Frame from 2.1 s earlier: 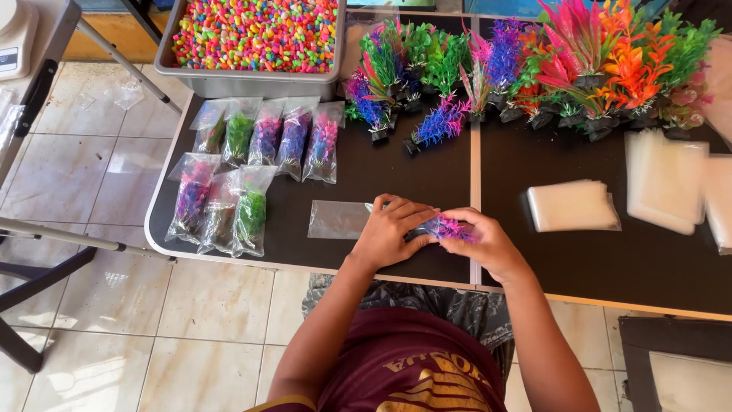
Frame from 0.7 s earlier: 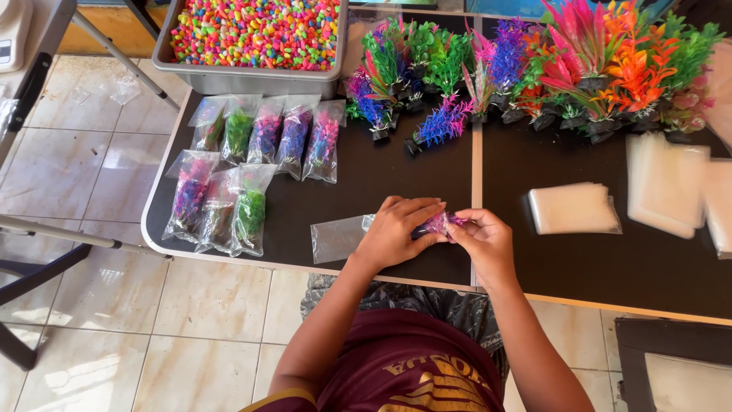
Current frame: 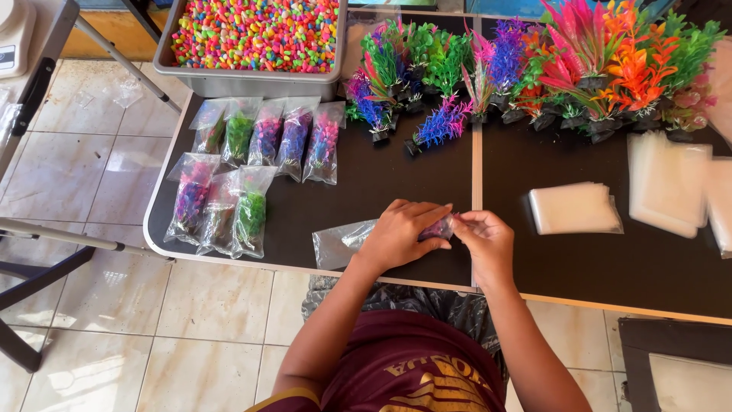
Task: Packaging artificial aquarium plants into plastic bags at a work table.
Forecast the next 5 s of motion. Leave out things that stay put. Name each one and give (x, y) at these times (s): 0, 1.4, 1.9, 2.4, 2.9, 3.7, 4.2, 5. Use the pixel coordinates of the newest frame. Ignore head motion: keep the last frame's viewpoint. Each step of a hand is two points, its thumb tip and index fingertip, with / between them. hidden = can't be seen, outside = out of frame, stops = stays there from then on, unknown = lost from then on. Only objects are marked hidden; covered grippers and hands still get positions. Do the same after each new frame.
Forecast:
pink and blue artificial plant: (435, 229) (370, 234) (421, 206) (442, 202) (442, 196) (448, 201) (442, 214) (443, 222)
clear plastic bag: (368, 238) (370, 238) (414, 210) (442, 204) (445, 192) (452, 188) (448, 194) (452, 199)
left hand: (447, 246)/(449, 208) (440, 242)/(449, 213) (420, 205)/(430, 195) (448, 230)/(452, 207) (449, 239)/(450, 211) (452, 242)/(454, 205) (452, 247)/(457, 202) (452, 261)/(457, 238)
right hand: (450, 221)/(460, 216) (443, 230)/(430, 238) (450, 188)/(453, 186) (462, 150)/(464, 148) (467, 155)/(471, 152) (478, 148)/(484, 150) (478, 150)/(483, 150) (478, 140)/(485, 141)

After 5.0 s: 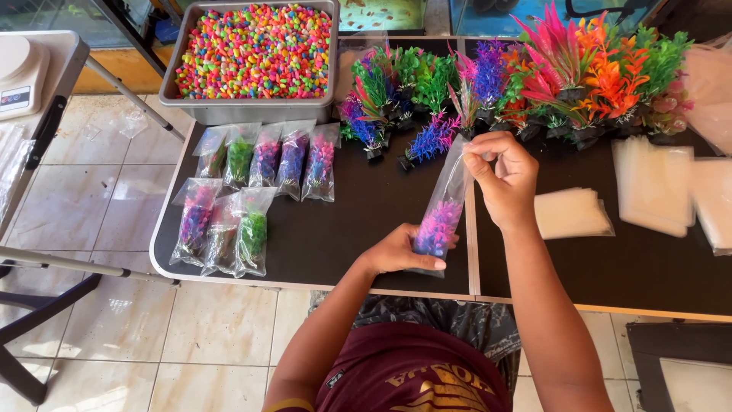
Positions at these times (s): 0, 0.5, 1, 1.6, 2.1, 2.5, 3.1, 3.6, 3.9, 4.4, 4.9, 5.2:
pink and blue artificial plant: (436, 231) (433, 233) (425, 233) (431, 243) (432, 256) (425, 260) (421, 262) (422, 276) stops
clear plastic bag: (443, 208) (442, 211) (428, 212) (438, 228) (440, 233) (430, 240) (424, 249) (424, 259) (428, 257) (423, 260) stops
left hand: (447, 268)/(451, 246) (443, 271)/(441, 253) (442, 249)/(440, 233) (448, 263)/(446, 243) (441, 238)/(443, 240) (425, 213)/(424, 214) (417, 209)/(418, 215) (419, 203)/(421, 199) (413, 199)/(415, 201) stops
right hand: (463, 152)/(469, 153) (473, 141)/(476, 141) (453, 199)/(432, 187) (441, 207)/(428, 209) (453, 199)/(447, 195) (432, 209)/(434, 197) (438, 202)/(435, 200) (437, 203)/(439, 203) (440, 199)/(439, 199) (435, 202)/(433, 202) stops

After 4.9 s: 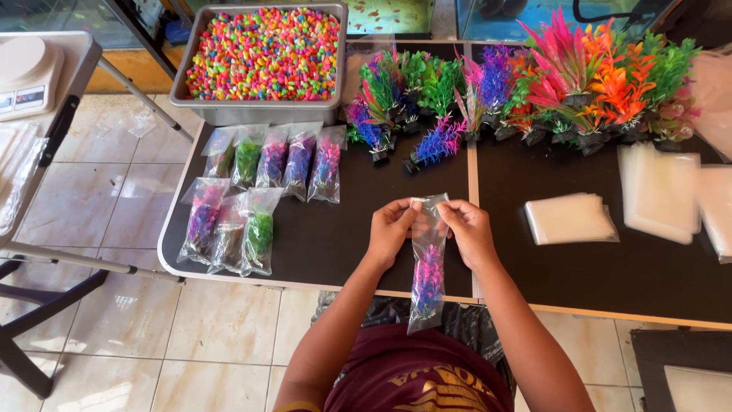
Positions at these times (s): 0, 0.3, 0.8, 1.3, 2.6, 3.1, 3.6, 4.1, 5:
pink and blue artificial plant: (428, 283) (426, 280) (427, 281) (425, 282) (426, 277) (424, 265) (428, 262) (429, 262) (422, 268)
clear plastic bag: (428, 264) (426, 263) (427, 264) (426, 265) (426, 260) (424, 256) (428, 251) (429, 248) (424, 260)
left hand: (418, 202)/(420, 202) (414, 203)/(418, 204) (415, 202)/(420, 206) (415, 204)/(418, 208) (426, 220)/(426, 223) (420, 215)/(420, 217) (418, 215)/(419, 215) (416, 211)/(419, 210) (414, 215)/(412, 212)
right hand: (439, 207)/(437, 207) (437, 207)/(434, 206) (434, 210)/(433, 209) (436, 210)/(433, 208) (440, 208)/(439, 202) (428, 216)/(428, 213) (436, 212)/(436, 209) (443, 206)/(440, 205) (447, 216)/(437, 213)

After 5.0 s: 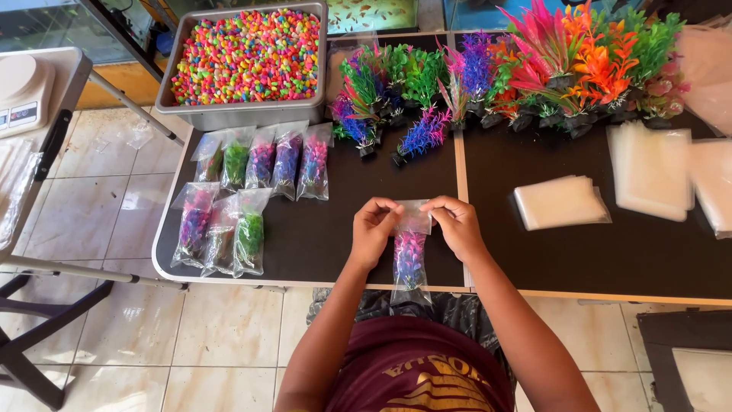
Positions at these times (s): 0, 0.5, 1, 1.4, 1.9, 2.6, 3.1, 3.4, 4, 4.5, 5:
pink and blue artificial plant: (409, 261) (407, 265) (406, 262) (410, 261) (411, 258) (414, 227) (361, 226) (331, 226) (277, 225) (274, 238) (274, 238)
clear plastic bag: (411, 253) (406, 259) (406, 254) (409, 252) (410, 249) (416, 215) (380, 218) (308, 220) (277, 218) (274, 231) (274, 231)
left hand: (399, 209)/(397, 206) (407, 215)/(406, 204) (405, 212)/(403, 200) (402, 210)/(402, 199) (399, 209)/(399, 195) (457, 242)/(431, 203) (400, 248)/(388, 208) (327, 253)/(316, 215) (297, 240)/(288, 208) (335, 227)/(322, 208) (401, 219)/(395, 202)
right hand: (432, 207)/(421, 205) (415, 210)/(411, 217) (422, 205)/(422, 200) (423, 204)/(424, 196) (424, 201)/(427, 193) (432, 199)/(433, 191) (440, 195)/(440, 181) (440, 193)/(443, 177) (444, 193)/(445, 178) (445, 190)/(445, 179) (435, 198)/(433, 189)

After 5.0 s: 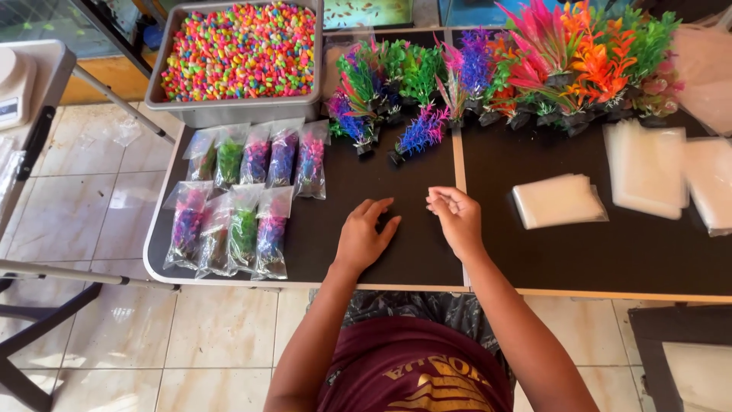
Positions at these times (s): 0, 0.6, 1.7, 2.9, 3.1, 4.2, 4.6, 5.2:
clear plastic bag: hidden hidden (565, 196) (443, 226) (445, 228) (420, 215) (399, 206) (401, 212)
left hand: (398, 219)/(392, 201) (398, 219)/(392, 204) (397, 221)/(392, 206) (404, 231)/(398, 201) (404, 230)/(395, 196) (355, 200)/(361, 198) (333, 197)/(339, 195) (335, 198)/(341, 196)
right hand: (432, 197)/(430, 188) (426, 201)/(423, 194) (525, 201)/(529, 198) (434, 256)/(426, 257) (434, 258)/(426, 258) (443, 221)/(449, 215) (463, 212)/(461, 204) (469, 210)/(470, 206)

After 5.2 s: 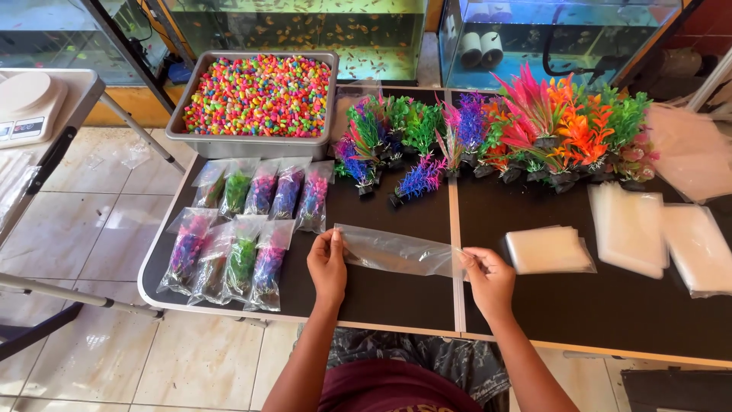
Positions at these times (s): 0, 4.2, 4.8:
clear plastic bag: (398, 252) (419, 257) (424, 276)
left hand: (335, 234)/(341, 232) (358, 239)/(360, 237) (362, 247)/(363, 245)

